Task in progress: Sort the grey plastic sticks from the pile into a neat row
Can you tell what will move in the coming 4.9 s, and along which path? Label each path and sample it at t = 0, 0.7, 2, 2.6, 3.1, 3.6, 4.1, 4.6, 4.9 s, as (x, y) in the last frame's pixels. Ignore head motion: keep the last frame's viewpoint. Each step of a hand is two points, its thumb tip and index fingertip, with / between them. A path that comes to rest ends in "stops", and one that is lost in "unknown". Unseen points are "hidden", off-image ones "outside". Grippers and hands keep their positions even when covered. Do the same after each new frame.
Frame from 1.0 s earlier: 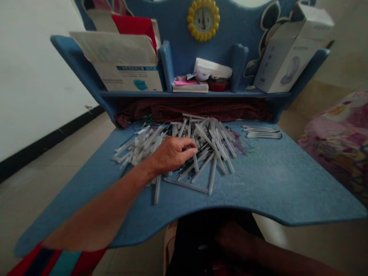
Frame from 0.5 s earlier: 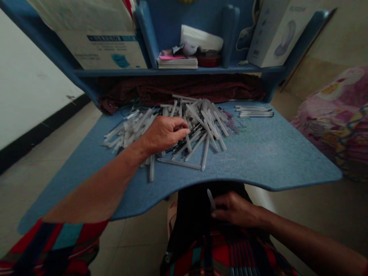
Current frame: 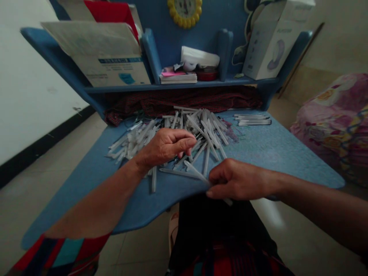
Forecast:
translucent grey pen barrel: (206, 182) (176, 128) (156, 129) (152, 124) (154, 124) (155, 125) (159, 125) (156, 122) (157, 122)
thin pen ink refill: hidden hidden hidden (185, 108) (199, 87) (193, 93) (175, 111) hidden hidden
left hand: (194, 143)/(196, 145) (173, 131)/(173, 133) (165, 128)/(166, 128) (163, 125)/(165, 126) (165, 125)/(167, 124) (167, 126)/(168, 125) (170, 126)/(170, 124) (165, 119)/(164, 117) (164, 121)/(164, 119)
right hand: (209, 196)/(226, 196) (188, 124)/(193, 128) (178, 139)/(178, 142) (180, 113)/(180, 114) (196, 88)/(198, 88) (191, 93)/(193, 93) (177, 109)/(178, 110) (170, 142)/(175, 144) (167, 144)/(172, 144)

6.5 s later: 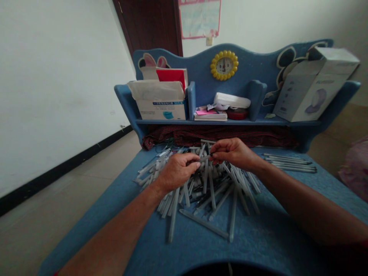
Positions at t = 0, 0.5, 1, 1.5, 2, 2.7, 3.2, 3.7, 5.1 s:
translucent grey pen barrel: (195, 160) (195, 160) (196, 162) (196, 162) (195, 160) (196, 159) (198, 158) (208, 159) (225, 158)
left hand: (200, 165)/(202, 164) (200, 165)/(202, 164) (198, 165)/(201, 165) (197, 166)/(200, 165) (196, 164)/(201, 162) (198, 163)/(201, 161) (198, 162)/(201, 161) (208, 161)/(210, 161) (218, 162)/(217, 157)
right hand: (212, 157)/(211, 154) (212, 158)/(210, 156) (211, 160)/(211, 160) (211, 160)/(212, 163) (210, 157)/(211, 161) (208, 156)/(215, 164) (208, 160)/(212, 162) (218, 158)/(223, 168) (242, 151)/(243, 164)

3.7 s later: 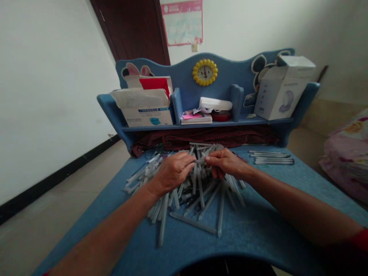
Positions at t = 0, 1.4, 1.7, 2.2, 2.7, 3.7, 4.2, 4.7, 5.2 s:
translucent grey pen barrel: (194, 162) (214, 159) (212, 158) (221, 164) (227, 161) (230, 158) (231, 157) (229, 161) (230, 162)
clear pen cap: hidden hidden hidden hidden hidden (191, 159) (197, 163) (202, 169) (203, 171)
left hand: (194, 164)/(197, 163) (204, 163)/(203, 159) (202, 164)/(202, 162) (207, 171)/(208, 164) (187, 188)/(194, 189) (191, 161)/(190, 157) (197, 166)/(195, 161) (205, 172)/(205, 171) (207, 174)/(206, 174)
right hand: (203, 160)/(209, 169) (224, 151)/(227, 163) (227, 152)/(227, 161) (222, 161)/(218, 161) (229, 156)/(228, 158) (230, 156)/(228, 156) (229, 158)/(227, 155) (227, 161)/(227, 158) (227, 162)/(228, 160)

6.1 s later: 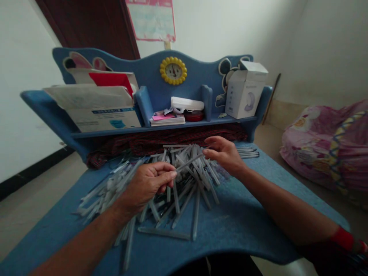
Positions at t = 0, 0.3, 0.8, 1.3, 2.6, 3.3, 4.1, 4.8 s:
translucent grey pen barrel: (193, 160) (194, 171) (243, 160) stops
clear pen cap: (175, 172) (179, 178) hidden hidden hidden hidden hidden hidden
translucent grey pen barrel: hidden hidden hidden hidden (179, 183) (172, 170) (165, 163) (166, 162)
left hand: (178, 175)/(176, 175) (182, 178)/(181, 182) (164, 187)/(164, 191) (165, 190)/(172, 190) (173, 182)/(181, 183) (170, 175)/(174, 172) (161, 169)/(165, 164) (162, 168)/(166, 164)
right hand: (203, 152)/(204, 146) (206, 166)/(206, 169) (252, 159)/(252, 163) (222, 171)/(224, 174) (196, 181)/(197, 185) (175, 247)/(182, 244) (185, 185)/(186, 188) (211, 151)/(208, 153)

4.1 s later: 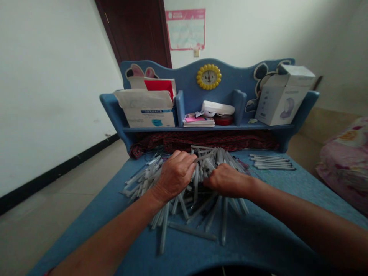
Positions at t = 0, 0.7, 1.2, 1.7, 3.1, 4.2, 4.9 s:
translucent grey pen barrel: (198, 159) (199, 158) (200, 161) (204, 165) (199, 166) (207, 168) (208, 169)
thin pen ink refill: hidden (228, 151) (228, 152) (218, 158) hidden hidden hidden
left hand: (195, 164)/(198, 160) (196, 163)/(199, 160) (198, 165)/(200, 161) (202, 171)/(207, 170) (205, 168)/(204, 165) (208, 176)/(210, 173) (208, 176)/(210, 172)
right hand: (214, 183)/(214, 187) (243, 153)/(239, 156) (243, 154)/(240, 155) (231, 158)/(229, 160) (207, 214)/(212, 215) (225, 162)/(226, 160) (224, 163)/(225, 161)

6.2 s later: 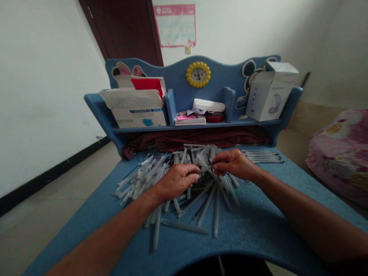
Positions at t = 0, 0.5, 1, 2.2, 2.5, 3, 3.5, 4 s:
translucent grey pen barrel: (200, 169) (201, 170) (201, 170) (201, 170) (201, 168) (202, 166) (201, 170) (211, 165)
left hand: (199, 177)/(203, 178) (197, 177)/(202, 179) (197, 177)/(202, 176) (199, 176)/(203, 175) (197, 174)/(199, 172) (193, 171)/(195, 170) (198, 177)/(200, 176) (178, 190)/(185, 191)
right hand: (213, 168)/(212, 168) (212, 163)/(217, 171) (213, 167)/(214, 168) (210, 164)/(221, 175) (213, 160)/(223, 171) (215, 157)/(223, 168) (209, 174)/(208, 175) (218, 166)/(219, 169)

